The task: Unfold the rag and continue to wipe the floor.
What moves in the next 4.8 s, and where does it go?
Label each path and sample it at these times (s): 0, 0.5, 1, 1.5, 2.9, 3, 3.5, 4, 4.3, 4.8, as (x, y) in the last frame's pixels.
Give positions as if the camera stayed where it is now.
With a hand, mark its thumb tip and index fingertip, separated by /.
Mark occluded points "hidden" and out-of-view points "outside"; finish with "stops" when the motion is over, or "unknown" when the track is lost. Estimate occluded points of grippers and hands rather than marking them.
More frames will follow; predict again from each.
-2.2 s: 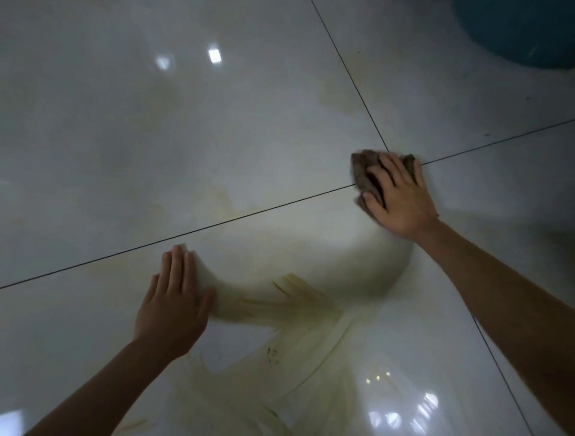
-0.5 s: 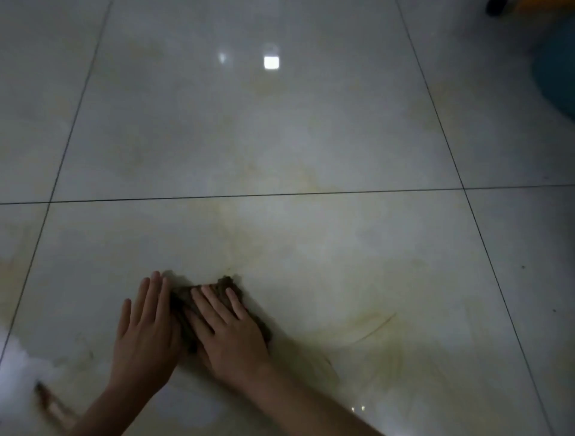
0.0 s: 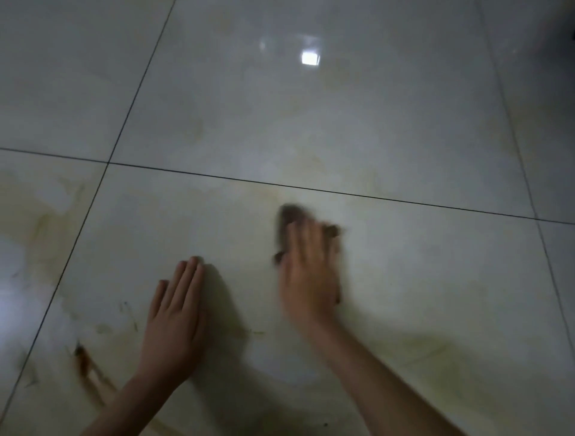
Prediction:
brown cleaning rag: (305, 243) (329, 185) (223, 229) (116, 351) (111, 275) (160, 202) (93, 290) (86, 313) (130, 433) (139, 421)
left hand: (204, 305)/(202, 266) (193, 304)/(198, 267) (106, 308)/(92, 271) (34, 358)/outside outside outside (7, 427)/(15, 378) (5, 418)/(15, 374) (17, 418)/(11, 368) (33, 414)/(7, 367)
right hand: (288, 252)/(297, 223) (321, 196)/(321, 173) (231, 237)/(218, 221) (136, 367)/(102, 358) (122, 291)/(93, 269) (156, 220)/(149, 192) (94, 312)/(74, 282) (86, 335)/(62, 301) outside outside/(105, 432)

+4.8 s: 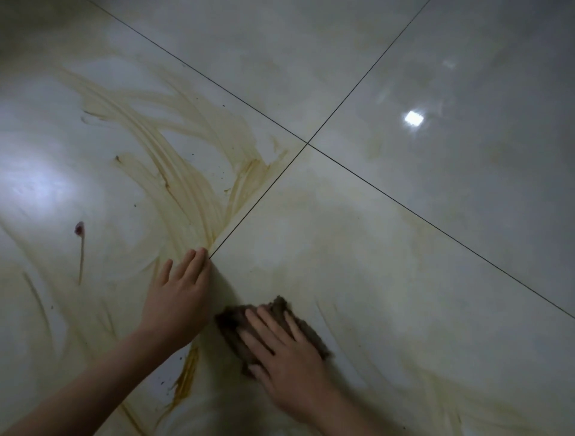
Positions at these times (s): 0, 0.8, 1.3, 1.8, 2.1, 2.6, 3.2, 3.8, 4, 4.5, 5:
brown cleaning rag: (268, 336) (304, 218) (472, 281) (366, 211) (504, 308) (475, 310) outside outside (535, 420) outside outside
left hand: (210, 289)/(208, 248) (243, 266)/(232, 267) (319, 236)/(301, 216) (311, 247)/(302, 214) (358, 266)/(347, 230) (387, 290)/(379, 267) (384, 293)/(394, 261) (437, 326)/(432, 302) (441, 328)/(429, 301) (400, 332)/(413, 306) (398, 335)/(412, 311)
right hand: (249, 368)/(241, 330) (291, 230)/(287, 206) (452, 261)/(467, 261) (354, 220)/(356, 200) (494, 319)/(495, 298) (458, 310)/(460, 292) (558, 381)/outside outside (511, 418)/(519, 397) outside outside

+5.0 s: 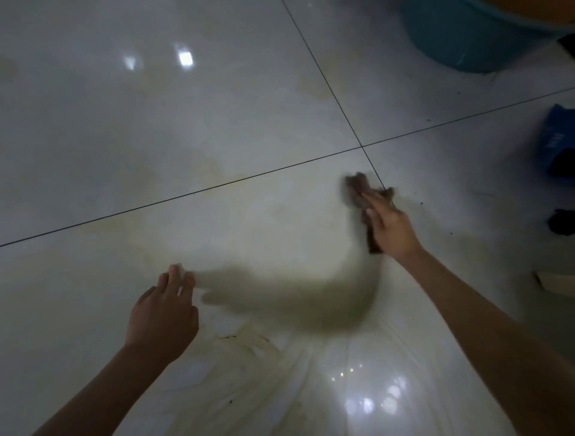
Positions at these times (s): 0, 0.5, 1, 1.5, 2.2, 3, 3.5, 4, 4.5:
brown cleaning rag: (371, 207) (260, 286) (289, 292) (316, 235) (185, 257) (207, 296) (105, 361) (316, 259) (282, 343)
left hand: (170, 342)/(171, 304) (194, 295)/(193, 262) (153, 355)/(146, 308) outside/(66, 412) outside outside (1, 407)/outside (97, 406)/(82, 354) (243, 358)/(219, 318)
right hand: (371, 212)/(363, 195) (263, 296)/(249, 284) (284, 317)/(275, 294) (318, 250)/(306, 229) (189, 265)/(175, 251) (211, 314)/(200, 283) (112, 391)/(83, 354) (324, 274)/(312, 247) (271, 372)/(264, 342)

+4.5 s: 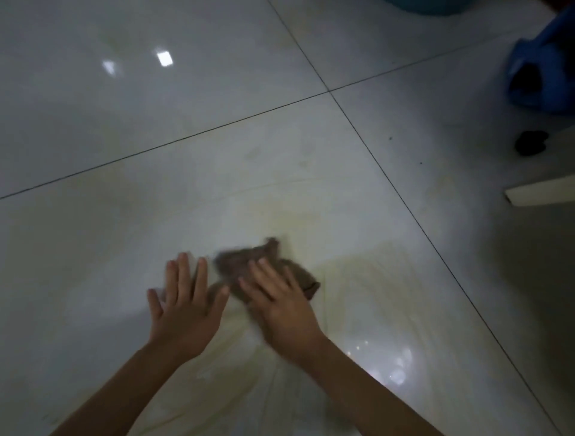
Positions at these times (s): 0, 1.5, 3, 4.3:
brown cleaning rag: (261, 273) (226, 236) outside outside
left hand: (223, 287)/(197, 254) (224, 282)/(192, 250) outside outside
right hand: (251, 299)/(244, 274) (227, 246)/(212, 228) outside outside

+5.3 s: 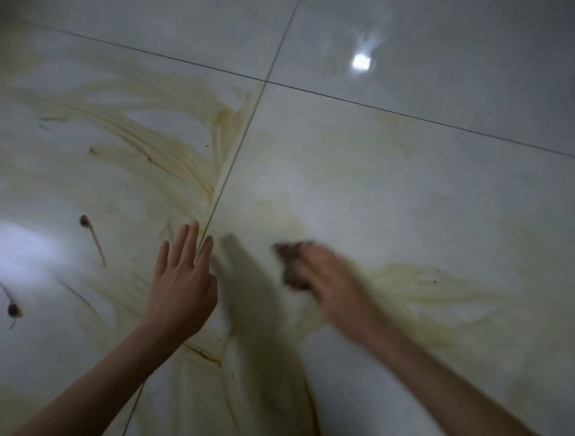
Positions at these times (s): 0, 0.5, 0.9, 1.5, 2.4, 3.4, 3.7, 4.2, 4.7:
brown cleaning rag: (299, 266) (318, 288) outside outside outside (329, 289) (528, 246) (333, 228) (277, 204)
left hand: (212, 266)/(208, 230) (271, 302)/(275, 259) (339, 296)/(351, 258) (445, 285)/(453, 252) (445, 266)/(451, 251) (308, 272)/(301, 236) (278, 269)/(270, 235) (254, 273)/(247, 241) (187, 288)/(177, 254)
right hand: (311, 278)/(296, 265) (337, 289)/(318, 264) outside (572, 356)/outside outside (322, 306)/(307, 288) (510, 245)/(517, 236) (336, 244)/(324, 230) (267, 216)/(266, 191)

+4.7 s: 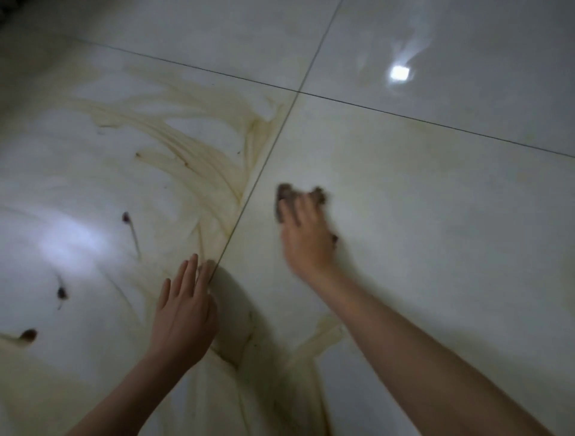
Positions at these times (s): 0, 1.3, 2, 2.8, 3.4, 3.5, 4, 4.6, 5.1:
brown cleaning rag: (302, 212) (304, 65) (263, 67) (293, 95) (273, 87) (316, 102) (255, 85) (222, 106) (150, 80)
left hand: (210, 288)/(203, 254) (118, 90)/(126, 60) (99, 49)/(103, 24) (147, 72)/(142, 66) (137, 67)/(140, 58) (138, 70)/(140, 58) (138, 73)/(143, 63) (131, 76)/(137, 64) (108, 100)/(99, 81)
right hand: (291, 223)/(292, 198) (297, 31)/(285, 14) (259, 45)/(254, 37) (269, 95)/(304, 96) (262, 94)/(276, 76) (299, 101)/(324, 103) (247, 91)/(251, 76) (208, 118)/(217, 101) (131, 87)/(133, 75)

